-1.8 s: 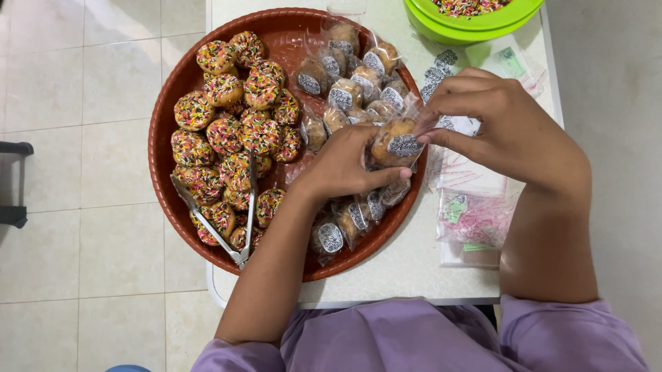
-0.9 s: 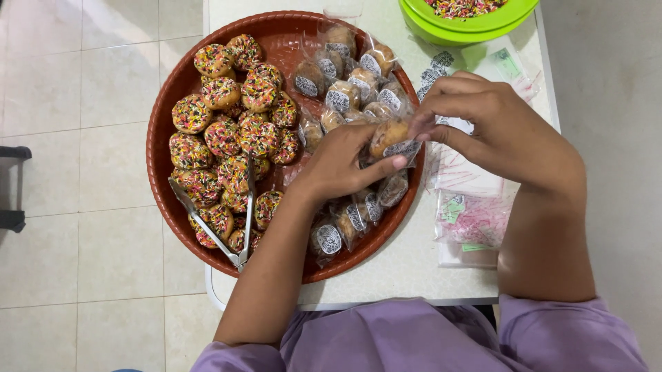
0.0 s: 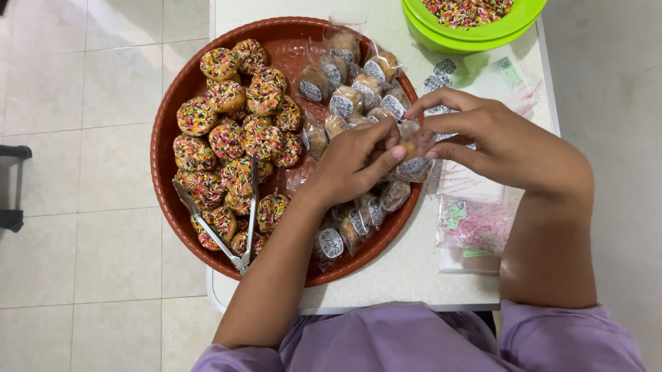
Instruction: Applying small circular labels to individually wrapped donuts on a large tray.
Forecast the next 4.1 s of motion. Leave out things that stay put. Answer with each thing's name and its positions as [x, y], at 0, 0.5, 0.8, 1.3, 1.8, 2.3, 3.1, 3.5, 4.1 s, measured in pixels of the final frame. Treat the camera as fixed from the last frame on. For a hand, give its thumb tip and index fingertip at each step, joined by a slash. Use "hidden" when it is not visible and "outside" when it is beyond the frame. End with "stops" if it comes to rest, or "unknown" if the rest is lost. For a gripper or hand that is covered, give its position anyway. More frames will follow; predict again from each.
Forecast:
left hand: [403, 148]/[388, 150] [406, 153]/[397, 153] [405, 151]/[395, 157] [401, 143]/[389, 153] [405, 145]/[398, 140] [407, 146]/[398, 145] [404, 145]/[397, 142] [408, 146]/[395, 135] [406, 146]/[405, 130]
right hand: [426, 154]/[407, 150] [424, 155]/[408, 154] [426, 154]/[416, 152] [415, 148]/[420, 144] [419, 151]/[416, 138] [421, 145]/[431, 140] [424, 146]/[439, 143] [423, 144]/[439, 139] [422, 149]/[423, 140]

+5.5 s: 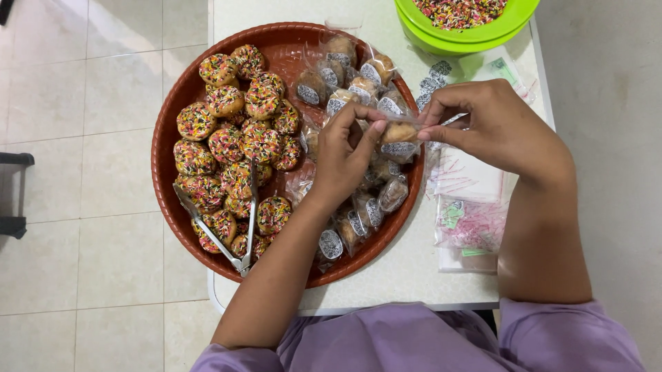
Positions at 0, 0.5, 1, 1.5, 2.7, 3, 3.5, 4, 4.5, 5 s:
wrapped golden donut with round label: [399, 137] [396, 139] [394, 137] [397, 135] [396, 141] [396, 136] [392, 133] [391, 137] [395, 142] [378, 124]
left hand: [382, 122]/[381, 121] [382, 123]/[383, 122] [377, 121]/[379, 120] [383, 125]/[385, 123] [381, 127]/[377, 127] [376, 124]/[374, 122] [375, 126]/[376, 125] [380, 127]/[377, 124] [384, 127]/[384, 125] [357, 115]/[361, 112]
right hand: [417, 141]/[426, 134] [414, 123]/[416, 121] [421, 108]/[416, 89] [422, 94]/[428, 94] [410, 136]/[419, 131] [413, 134]/[425, 126] [401, 152]/[412, 140] [383, 135]/[390, 124] [395, 129]/[400, 131] [503, 103]/[514, 100]

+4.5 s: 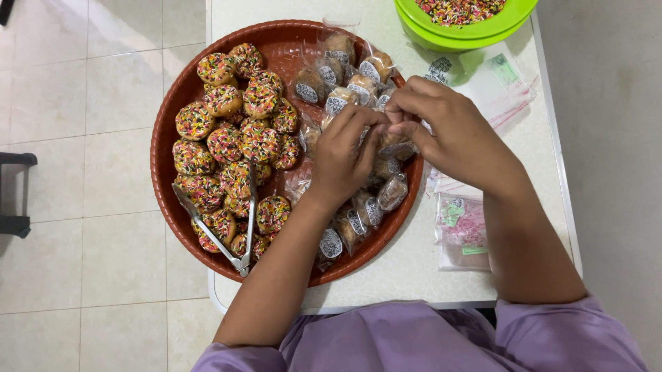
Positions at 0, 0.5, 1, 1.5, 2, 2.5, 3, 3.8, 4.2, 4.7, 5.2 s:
wrapped golden donut with round label: [394, 141] [377, 122] [376, 123] [377, 126] stops
thin clear adhesive backing strip: hidden [495, 110] [446, 171] [454, 172] [444, 175] [435, 188] [436, 182] [435, 185] [437, 194] [450, 185] [453, 173]
left hand: [383, 125]/[383, 123] [356, 113]/[360, 110] [357, 114]/[360, 109] [361, 116]/[365, 111] [361, 115]/[366, 110] [359, 112]/[368, 108] [359, 112]/[368, 109] [359, 111]/[370, 110] [360, 112]/[369, 109] stops
right hand: [394, 127]/[400, 129] [504, 100]/[515, 96] [454, 176]/[458, 181] [469, 175]/[463, 178] [459, 172]/[461, 196] [439, 196]/[440, 187] [453, 186]/[447, 175] [452, 181]/[459, 167] [459, 196]/[449, 181] [467, 191]/[463, 181] [476, 178]/[464, 172]

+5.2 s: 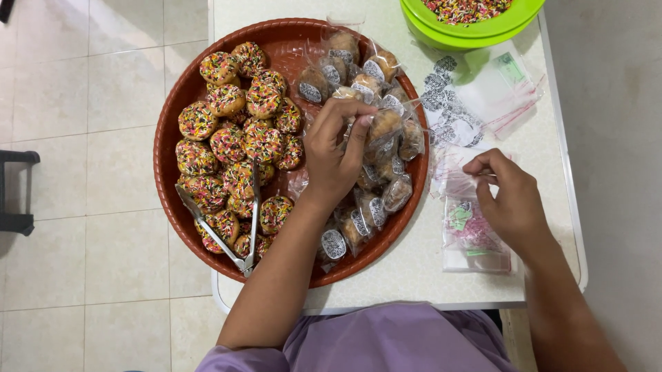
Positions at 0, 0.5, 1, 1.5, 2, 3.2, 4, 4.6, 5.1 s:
wrapped golden donut with round label: [385, 128] [385, 128] [385, 129] [385, 128] [386, 128] [373, 118] [374, 114] stops
thin clear adhesive backing strip: [458, 174] [436, 174] [436, 189] [426, 204] hidden hidden hidden hidden hidden
left hand: [368, 116]/[371, 112] [366, 111]/[374, 108] [366, 112]/[375, 109] [365, 112]/[374, 109] [367, 111]/[375, 109] [345, 106]/[347, 102] [346, 100]/[347, 97] [345, 101]/[349, 104] [343, 102]/[346, 107]
right hand: [481, 179]/[469, 172] [450, 180]/[450, 171] [440, 199]/[439, 190] [443, 213]/[430, 210] [452, 197]/[442, 188] [394, 96]/[394, 92] [396, 96]/[402, 103] [400, 94]/[404, 98] [394, 93]/[398, 102]

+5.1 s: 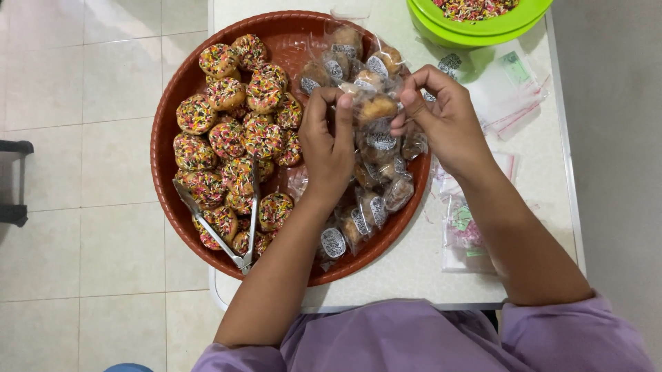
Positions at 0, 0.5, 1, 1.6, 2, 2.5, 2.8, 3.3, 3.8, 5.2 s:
wrapped golden donut with round label: [378, 112] [377, 110] [377, 102] [374, 88] [379, 86] [387, 100] [421, 142] [415, 123] [449, 72] [374, 79]
wrapped brown donut with round label: [346, 42] [346, 42] [346, 42] [346, 42] [346, 42] [346, 42] [346, 42] [346, 42] [346, 42] [370, 30]
left hand: [346, 100]/[347, 105] [350, 101]/[351, 111] [352, 105]/[354, 112] [347, 106]/[351, 115] [352, 103]/[352, 117] [392, 123]/[380, 96] [387, 148]/[415, 120] [405, 134]/[397, 103] [319, 101]/[326, 83] [326, 96]/[322, 81]
right hand: [398, 92]/[400, 100] [395, 95]/[396, 105] [400, 88]/[397, 102] [405, 94]/[403, 100] [405, 96]/[412, 108] [410, 99]/[423, 106] [422, 115]/[407, 103] [412, 125]/[411, 93] [446, 74]/[452, 44] [392, 13]/[392, 9]

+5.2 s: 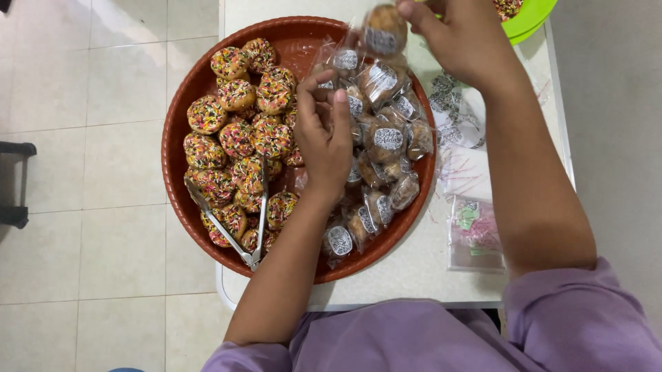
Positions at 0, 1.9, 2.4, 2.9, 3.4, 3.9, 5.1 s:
wrapped donut with round label: [386, 139] [419, 135] [423, 133] [424, 134] [425, 134] [427, 136] [415, 142]
left hand: [340, 93]/[336, 79] [409, 131]/[406, 126] [409, 130]/[408, 127] [414, 131]/[411, 129] [408, 137]/[413, 133] [414, 137]/[407, 134] [407, 131]/[400, 125]

